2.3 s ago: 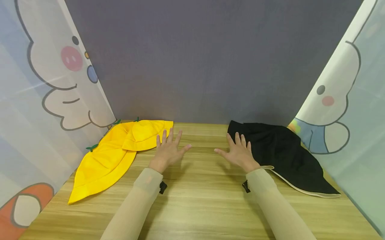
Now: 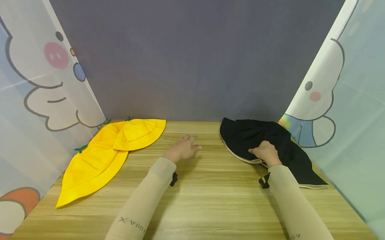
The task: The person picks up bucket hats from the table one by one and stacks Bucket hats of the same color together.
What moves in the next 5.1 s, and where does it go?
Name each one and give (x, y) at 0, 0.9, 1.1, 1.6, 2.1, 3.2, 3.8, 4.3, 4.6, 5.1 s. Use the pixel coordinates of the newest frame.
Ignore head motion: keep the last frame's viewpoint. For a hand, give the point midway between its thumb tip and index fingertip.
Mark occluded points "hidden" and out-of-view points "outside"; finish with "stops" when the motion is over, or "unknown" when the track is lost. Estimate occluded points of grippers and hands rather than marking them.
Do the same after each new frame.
black bucket hat with cream trim: (247, 141) (237, 145) (233, 146) (224, 149) (214, 151) (198, 158) (197, 160) stops
left hand: (198, 142) (209, 138) (209, 141) (202, 140) (195, 142) (177, 151) (176, 155) (184, 159) (190, 167) (191, 169)
right hand: (256, 155) (256, 147) (253, 147) (247, 148) (235, 148) (220, 154) (222, 159) (212, 165) (209, 167) (209, 168)

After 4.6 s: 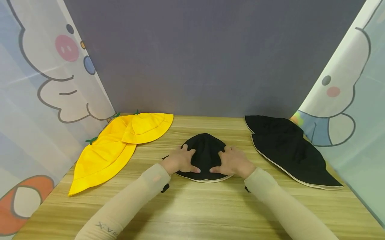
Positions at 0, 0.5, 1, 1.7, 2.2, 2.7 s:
right hand: (216, 164) (216, 164) (216, 166) (217, 168) (218, 167) (222, 169)

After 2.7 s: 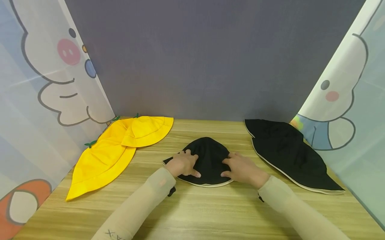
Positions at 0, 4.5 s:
black bucket hat with cream trim: (295, 163) (273, 155)
right hand: (223, 172) (291, 148)

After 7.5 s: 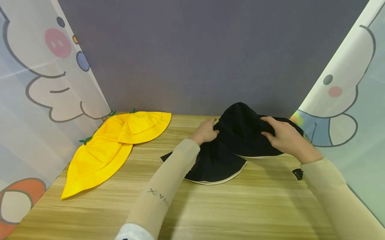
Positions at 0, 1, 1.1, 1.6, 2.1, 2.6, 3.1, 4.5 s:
black bucket hat with cream trim: (244, 130) (239, 125) (238, 125) (231, 119) (222, 126) (211, 137) (207, 144) (204, 154)
left hand: (218, 125) (218, 120) (216, 120) (204, 115) (193, 120) (185, 130) (183, 136) (180, 148)
right hand: (265, 127) (267, 122) (266, 121) (259, 119) (247, 122) (234, 129) (230, 135) (224, 148)

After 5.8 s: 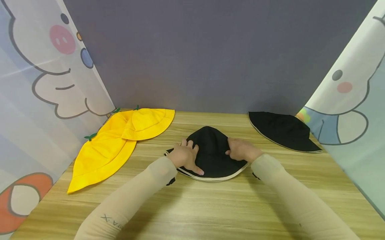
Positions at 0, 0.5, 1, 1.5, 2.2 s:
right hand: (228, 147) (231, 150) (226, 154) (234, 152) (261, 136)

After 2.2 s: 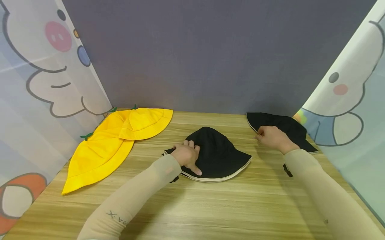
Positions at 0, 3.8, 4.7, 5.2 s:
black bucket hat with cream trim: (282, 130) (263, 138) (261, 141) (260, 140)
right hand: (259, 136) (290, 148) stops

